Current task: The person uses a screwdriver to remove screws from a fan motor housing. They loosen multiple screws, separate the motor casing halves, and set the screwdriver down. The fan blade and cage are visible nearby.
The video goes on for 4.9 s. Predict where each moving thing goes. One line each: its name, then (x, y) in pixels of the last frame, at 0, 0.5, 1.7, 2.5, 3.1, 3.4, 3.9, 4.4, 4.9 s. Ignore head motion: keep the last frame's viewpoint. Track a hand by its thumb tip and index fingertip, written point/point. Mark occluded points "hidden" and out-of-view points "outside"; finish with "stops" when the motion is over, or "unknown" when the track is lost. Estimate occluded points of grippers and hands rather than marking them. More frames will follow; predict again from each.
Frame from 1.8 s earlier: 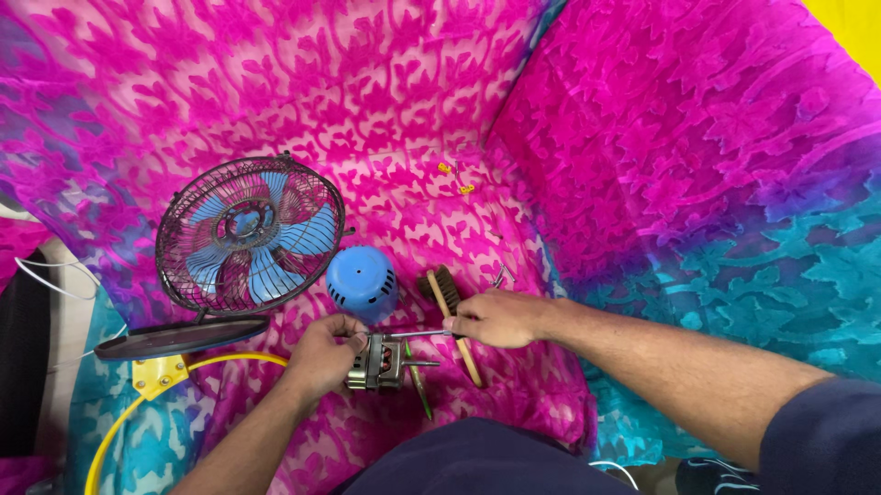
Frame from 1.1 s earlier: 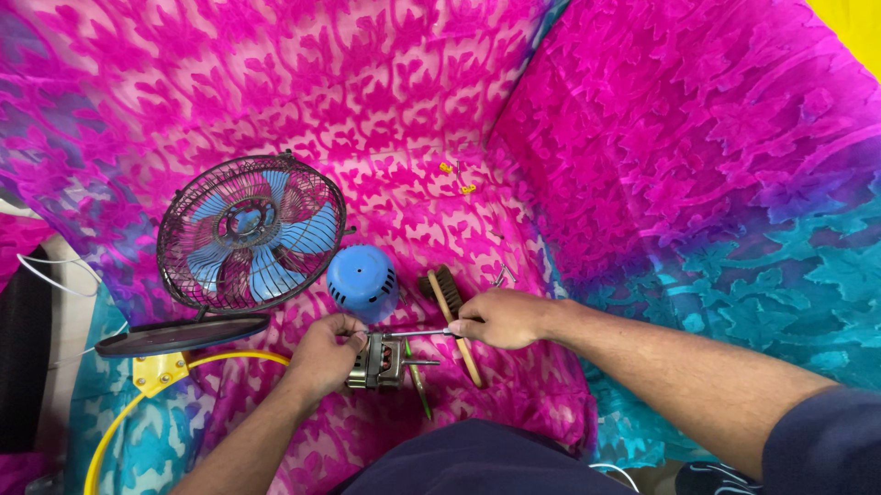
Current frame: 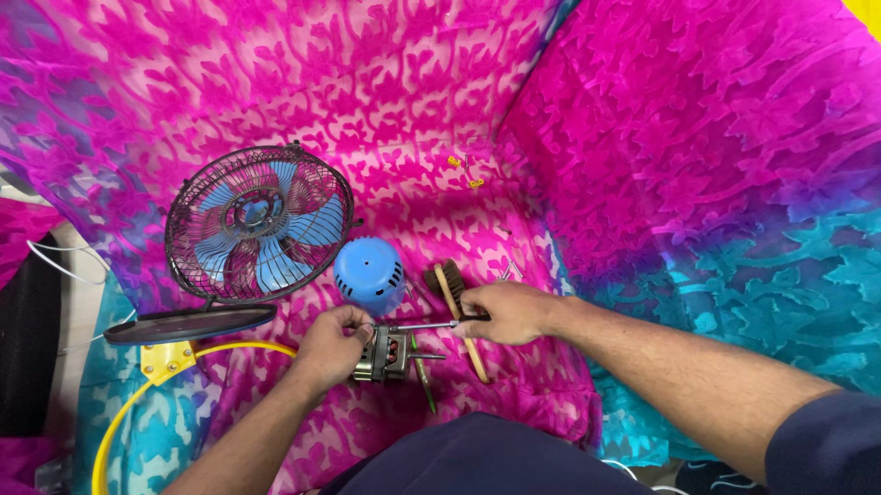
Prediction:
black-handled screwdriver: (454, 323) (452, 326) (443, 325) (453, 327) (454, 320) (449, 324) (455, 325) (447, 326) (435, 326)
right hand: (460, 334)/(477, 323) (456, 323)/(475, 332) (452, 328)/(470, 321) (459, 331)/(476, 330) (457, 334)/(470, 322) (451, 320)/(466, 328) (445, 340)/(458, 325) (450, 332)/(459, 332) (439, 326)/(450, 332)

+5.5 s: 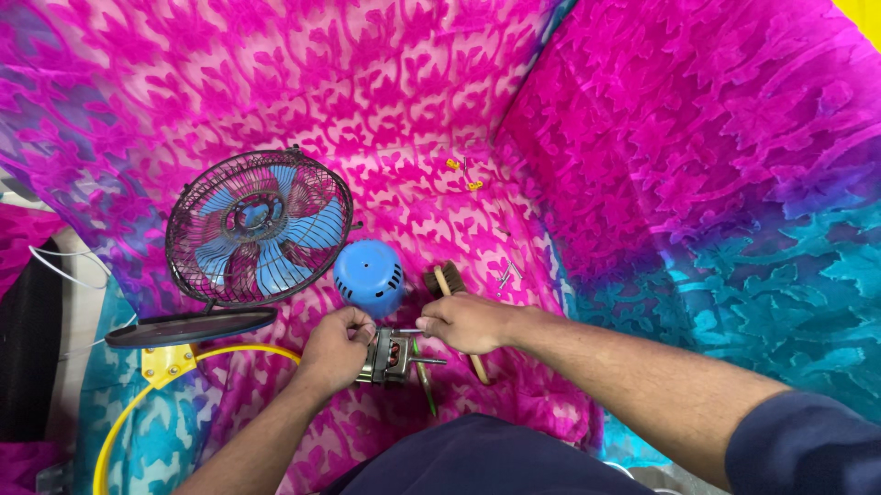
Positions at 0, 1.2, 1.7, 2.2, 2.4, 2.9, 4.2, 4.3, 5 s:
black-handled screwdriver: (417, 331) (413, 320) (421, 321) (460, 334) (463, 342) (467, 350) (509, 275) (483, 298) (484, 287)
metal fan motor body with shaft: (380, 356) (383, 359) (385, 359) (388, 353) (390, 339) (390, 339) (387, 358) (380, 350) (365, 347)
metal motor end cover: (401, 357) (403, 363) (404, 363) (404, 356) hidden hidden (398, 356) (390, 348) (372, 341)
long metal screw: hidden hidden hidden (416, 323) (420, 318) (426, 328) (492, 283) (503, 268) (503, 268)
left hand: (369, 330)/(372, 330) (376, 333)/(375, 329) (376, 332)/(373, 328) (380, 319)/(373, 314) (417, 322)/(411, 317) (423, 332)/(421, 326) (387, 376)/(390, 328) (389, 382)/(379, 320) (393, 365)/(352, 316)
right hand: (424, 328)/(437, 336) (403, 334)/(413, 336) (407, 335)/(414, 340) (434, 324)/(425, 324) (427, 330)/(419, 334) (435, 323)/(432, 329) (502, 291)/(507, 282) (475, 317)/(469, 302) (442, 301)/(444, 266)

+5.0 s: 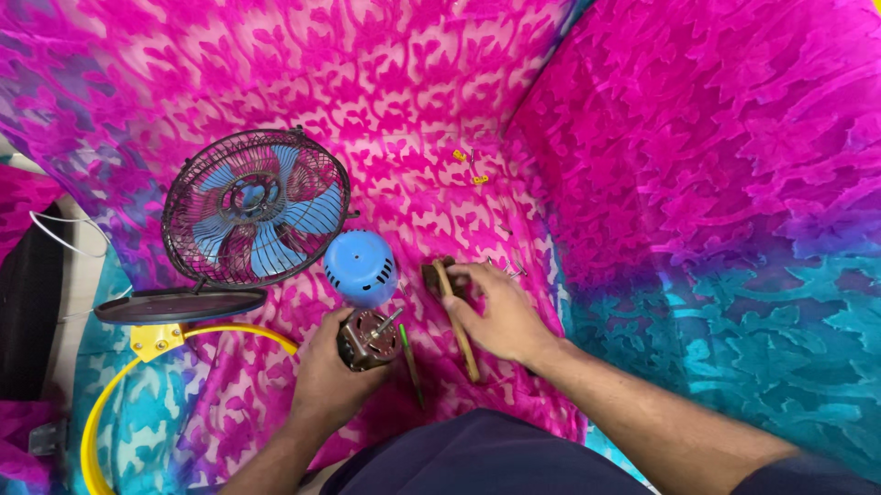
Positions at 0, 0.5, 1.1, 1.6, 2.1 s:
metal fan motor body with shaft: (365, 342) (386, 318) (383, 316) (376, 318) (360, 340)
metal motor end cover: (372, 336) (408, 300) (421, 297) (432, 275) (459, 282)
left hand: (392, 362)/(353, 309) (432, 354)/(364, 259) (418, 350)/(393, 290) (406, 346)/(376, 286) (371, 359)/(352, 314)
right hand: (446, 301)/(450, 264) (399, 321)/(415, 264) (411, 279)/(413, 281) (428, 256)/(423, 261) (435, 293)/(455, 261)

